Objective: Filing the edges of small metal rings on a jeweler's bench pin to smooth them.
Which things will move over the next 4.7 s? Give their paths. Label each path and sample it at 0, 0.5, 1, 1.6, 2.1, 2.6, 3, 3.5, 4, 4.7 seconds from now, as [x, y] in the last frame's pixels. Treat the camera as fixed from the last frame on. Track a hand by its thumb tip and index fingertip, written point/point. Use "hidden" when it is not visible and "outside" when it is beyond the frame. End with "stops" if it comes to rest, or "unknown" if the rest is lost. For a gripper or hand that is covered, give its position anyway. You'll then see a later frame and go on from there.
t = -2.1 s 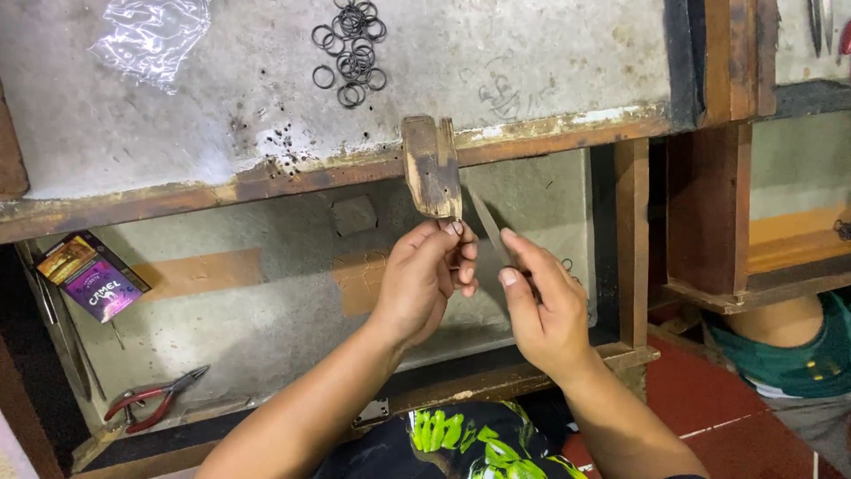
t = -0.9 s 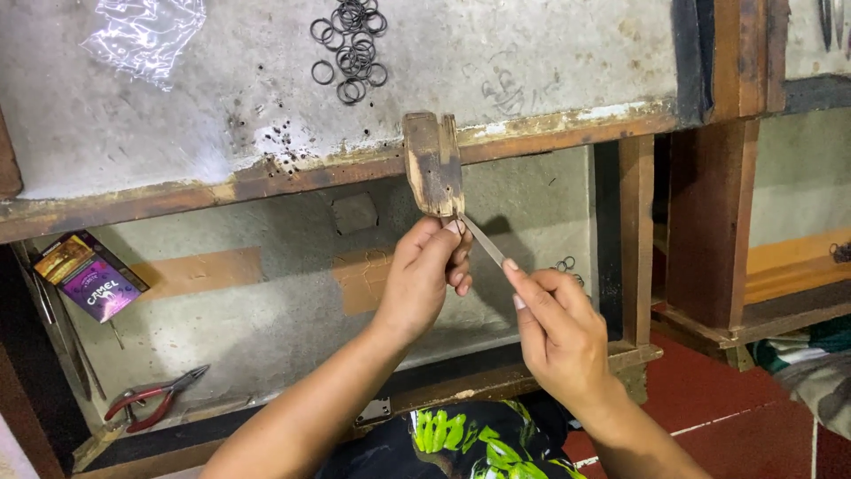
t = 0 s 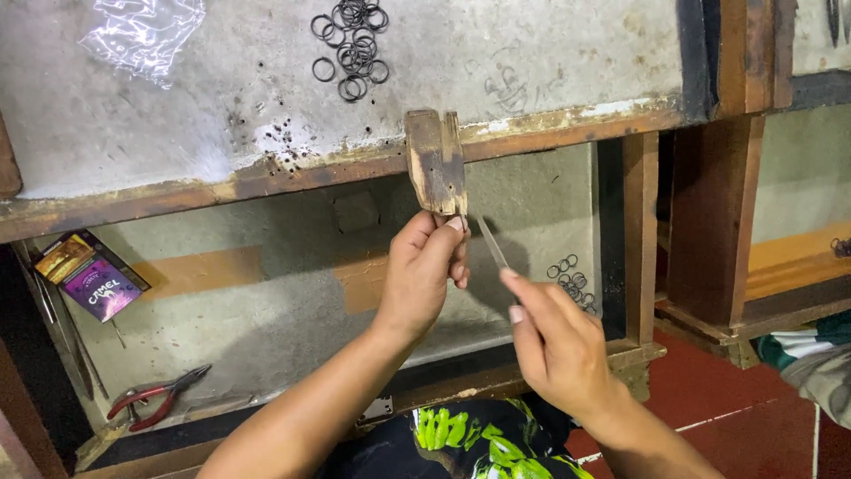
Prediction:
flat metal hand file: [495, 250] [485, 248] [483, 250] [480, 241] [478, 241] [510, 251] [499, 251] [500, 254] [498, 261] [463, 252]
small dark metal ring: [460, 221] [456, 222] [458, 222] [457, 222] [458, 220] [458, 223] [459, 225] [459, 225] [456, 227] [423, 237]
left hand: [459, 226]/[459, 246] [454, 226]/[451, 250] [459, 236]/[453, 235] [458, 228]/[454, 232] [461, 228]/[460, 224] [451, 225]/[456, 228] [457, 231]/[460, 234] [460, 229]/[455, 233] [458, 232]/[453, 239] [430, 243]/[417, 244]
right hand: [518, 309]/[509, 277] [514, 302]/[505, 269] [511, 304]/[503, 267] [503, 295]/[493, 265] [500, 297]/[489, 267] [519, 294]/[522, 257] [518, 300]/[520, 257] [514, 305]/[518, 266] [520, 307]/[511, 270] [474, 306]/[461, 270]

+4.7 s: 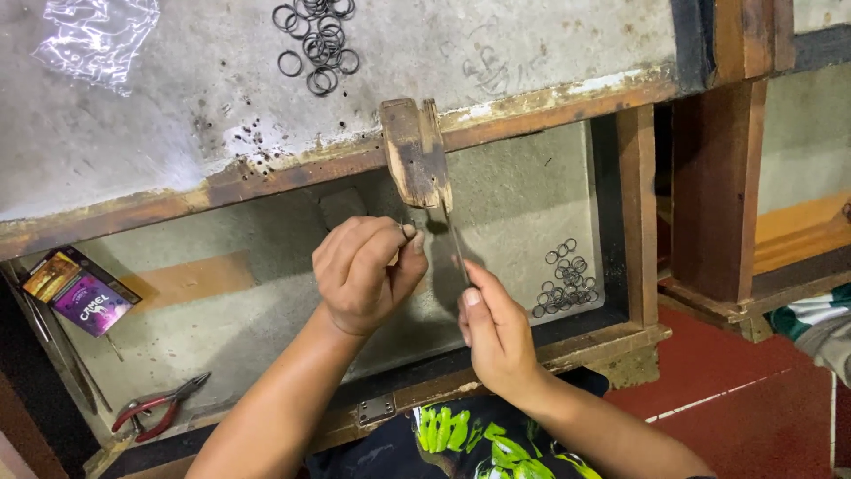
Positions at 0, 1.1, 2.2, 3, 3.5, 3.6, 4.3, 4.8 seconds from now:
flat metal hand file: [456, 243] [457, 209] [459, 215] [457, 212] [458, 196] [470, 238] [518, 248] [484, 242]
small dark metal ring: [408, 233] [401, 230] [406, 230] [412, 228] [416, 227] [424, 227] [445, 218] [447, 217]
left hand: [416, 238]/[403, 240] [411, 232]/[404, 237] [412, 230]/[410, 238] [419, 235]/[414, 237] [421, 232]/[416, 235] [429, 233]/[425, 239] [451, 224]/[440, 228] [454, 228]/[441, 227]
right hand: [471, 299]/[456, 262] [466, 246]/[442, 268] [471, 247]/[445, 280] [470, 243]/[445, 275] [472, 226]/[446, 258] [482, 259]/[457, 286] [512, 289]/[500, 265] [511, 287]/[504, 254]

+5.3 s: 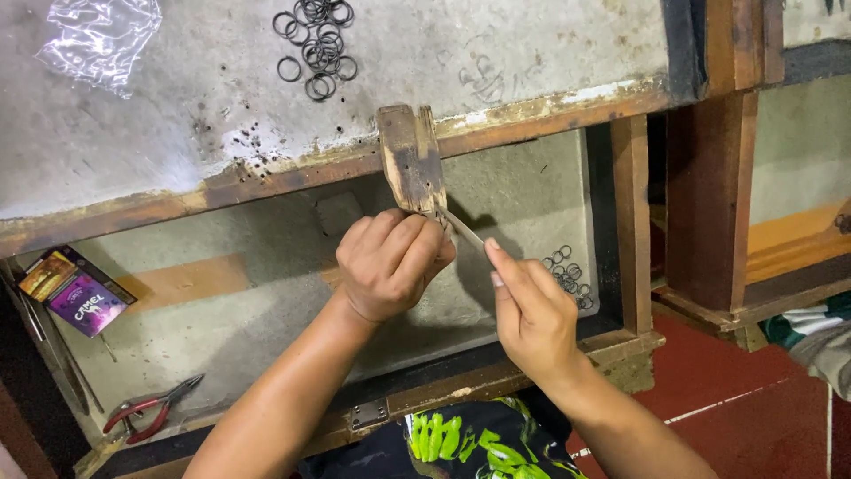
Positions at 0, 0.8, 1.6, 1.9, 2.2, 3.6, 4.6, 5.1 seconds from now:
flat metal hand file: [469, 236] [477, 235] [447, 205] [479, 228] [480, 244] [460, 226] [457, 221] [454, 219]
right hand: [502, 275]/[487, 247] [512, 284]/[496, 255] [489, 246]/[465, 215] [508, 280]/[496, 249] [517, 287]/[502, 266] [510, 270]/[485, 252] [503, 261]/[478, 243] [496, 250]/[471, 232]

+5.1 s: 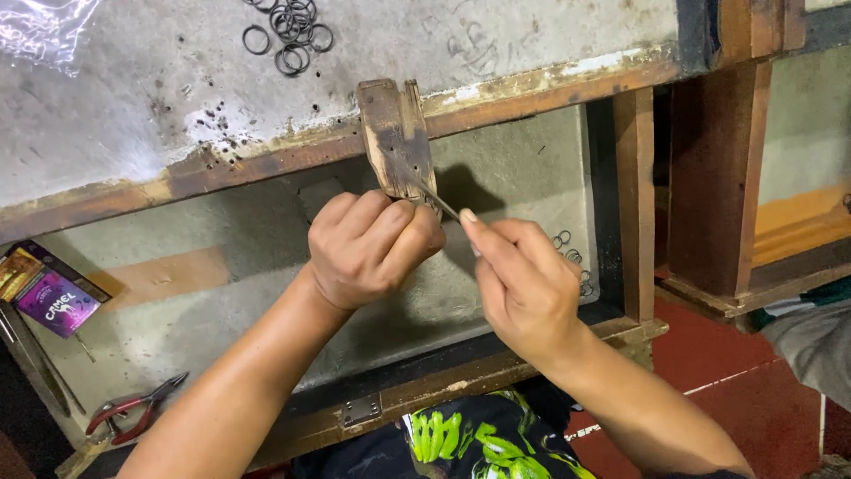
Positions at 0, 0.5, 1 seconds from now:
flat metal hand file: [443, 205] [422, 183] [399, 165]
right hand: [489, 238]/[461, 220] [486, 228]/[458, 212] [479, 217]/[446, 201]

